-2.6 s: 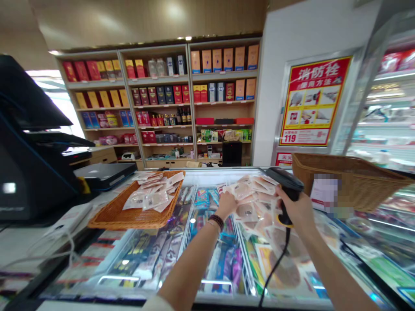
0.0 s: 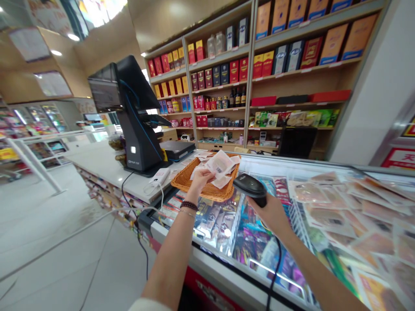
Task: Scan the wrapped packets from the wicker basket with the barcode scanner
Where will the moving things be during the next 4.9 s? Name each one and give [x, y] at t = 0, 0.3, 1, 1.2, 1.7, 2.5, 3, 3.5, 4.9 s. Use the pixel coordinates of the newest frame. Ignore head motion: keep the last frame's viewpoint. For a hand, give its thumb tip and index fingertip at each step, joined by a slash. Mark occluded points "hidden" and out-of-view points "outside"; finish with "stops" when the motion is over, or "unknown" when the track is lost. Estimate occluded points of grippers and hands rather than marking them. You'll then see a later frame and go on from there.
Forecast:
black handheld barcode scanner: [252, 188] [252, 187] [344, 183] [382, 187] [394, 198] [272, 170] [254, 183] [253, 184] [286, 179]
clear wrapped snack packet: [220, 163] [219, 163] [290, 158] [321, 164] [342, 219] hidden hidden hidden hidden
clear wrapped snack packet: [221, 181] [221, 181] [221, 181] [221, 181] [221, 181] [221, 181] [217, 176] [221, 169] [229, 156]
left hand: [219, 174]/[214, 175] [219, 172]/[214, 174] [280, 165]/[275, 165] [313, 172]/[306, 172] [340, 215]/[341, 216] [217, 176]/[218, 172] [218, 187]/[212, 177] [220, 172]/[216, 169] [226, 159]/[222, 156]
right hand: [247, 196]/[252, 200] [248, 196]/[252, 201] [330, 186]/[332, 198] [359, 190]/[360, 204] [370, 200]/[370, 217] [264, 175]/[267, 184] [249, 190]/[253, 196] [247, 191]/[253, 198] [279, 185]/[280, 192]

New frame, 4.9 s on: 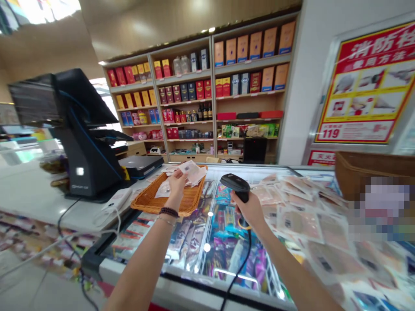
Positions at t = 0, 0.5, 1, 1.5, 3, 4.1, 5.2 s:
black handheld barcode scanner: [237, 186] [315, 187] [295, 188] [229, 179] [205, 194] [212, 191] [310, 184]
clear wrapped snack packet: [190, 170] [275, 176] [272, 190] hidden hidden hidden hidden
clear wrapped snack packet: [163, 189] [163, 189] [163, 189] [163, 189] [173, 184] [188, 176] [277, 185]
left hand: [190, 172]/[187, 169] [269, 174]/[266, 172] [259, 186]/[263, 182] [188, 182]/[189, 178] [173, 193]/[168, 187] [190, 184]/[186, 180] [272, 188]/[271, 182]
right hand: [231, 191]/[234, 197] [300, 191]/[302, 203] [284, 193]/[287, 204] [221, 185]/[226, 192] [200, 201]/[206, 207] [208, 198]/[213, 205] [300, 188]/[303, 199]

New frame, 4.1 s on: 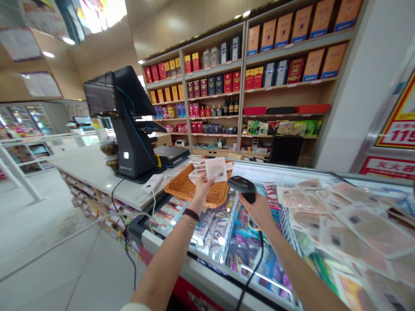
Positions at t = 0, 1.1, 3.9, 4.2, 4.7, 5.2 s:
black handheld barcode scanner: [243, 187] [384, 197] [241, 190] [240, 187] [233, 187] [246, 182]
clear wrapped snack packet: [216, 169] [324, 191] hidden hidden hidden hidden
clear wrapped snack packet: hidden [207, 175] hidden [213, 174] [211, 173] [217, 171]
left hand: [218, 177]/[214, 172] [314, 194]/[313, 187] unknown
right hand: [239, 193]/[243, 201] [367, 200]/[368, 214] [237, 196]/[240, 202] [236, 194]/[240, 199] [230, 194]/[233, 200] [242, 189]/[246, 197]

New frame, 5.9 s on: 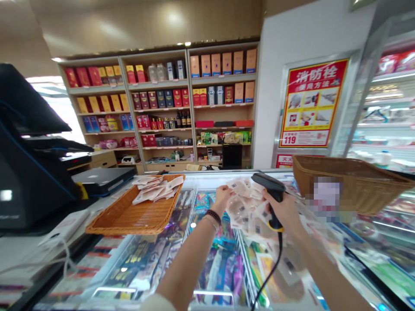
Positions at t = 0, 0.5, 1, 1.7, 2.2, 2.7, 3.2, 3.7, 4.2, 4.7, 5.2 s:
black handheld barcode scanner: [270, 185] [235, 187] [191, 191] [191, 195] [194, 198] [199, 198] [202, 200] [198, 203] [211, 196] [267, 186] [282, 194]
clear wrapped snack packet: [147, 195] [147, 195] [147, 195] [147, 195] [151, 207] [156, 189] [172, 190] [170, 190] [178, 189] [232, 184] hidden
right hand: [262, 190]/[265, 199] [229, 192]/[233, 200] [184, 198]/[189, 203] [186, 202]/[191, 208] [188, 205]/[193, 212] [194, 205]/[198, 209] [198, 208]/[202, 214] [196, 212]/[198, 217] [207, 203]/[211, 211] [262, 192]/[265, 202] [275, 199]/[279, 209]

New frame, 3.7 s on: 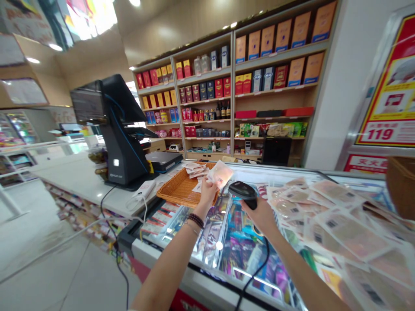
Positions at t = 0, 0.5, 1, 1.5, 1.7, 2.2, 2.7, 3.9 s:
black handheld barcode scanner: [243, 192] [259, 187] [344, 188] [367, 203] [318, 186] [238, 180] [229, 191] [226, 192]
clear wrapped snack packet: [220, 175] [226, 175] [285, 179] hidden hidden hidden hidden hidden
clear wrapped snack packet: hidden [204, 185] [204, 185] [204, 185] [204, 185] [208, 184] hidden [205, 174]
left hand: [219, 182]/[211, 178] [226, 180]/[218, 176] [282, 182]/[273, 177] [274, 199]/[274, 195] [231, 185]/[231, 181] [206, 185]/[198, 183] unknown
right hand: [242, 200]/[243, 205] [256, 194]/[259, 202] [333, 194]/[337, 208] [354, 208]/[359, 220] [309, 193]/[312, 204] [235, 186]/[238, 193] [227, 198]/[230, 200] [224, 200]/[228, 202]

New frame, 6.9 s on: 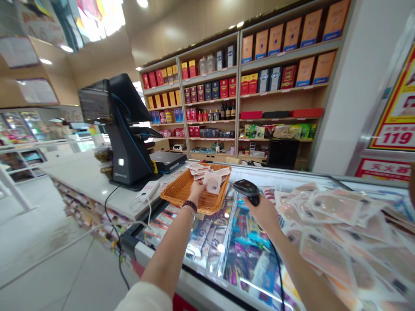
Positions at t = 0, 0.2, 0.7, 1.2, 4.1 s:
black handheld barcode scanner: [247, 190] [244, 191] [243, 193] [246, 193] [264, 190]
left hand: [210, 182]/[206, 184] [209, 180]/[206, 182] [211, 180]/[205, 183] [211, 179]/[206, 183] [216, 187]/[217, 187]
right hand: [245, 197]/[248, 199] [243, 199]/[246, 203] [240, 201]/[244, 208] [242, 201]/[246, 206] [258, 194]/[261, 202]

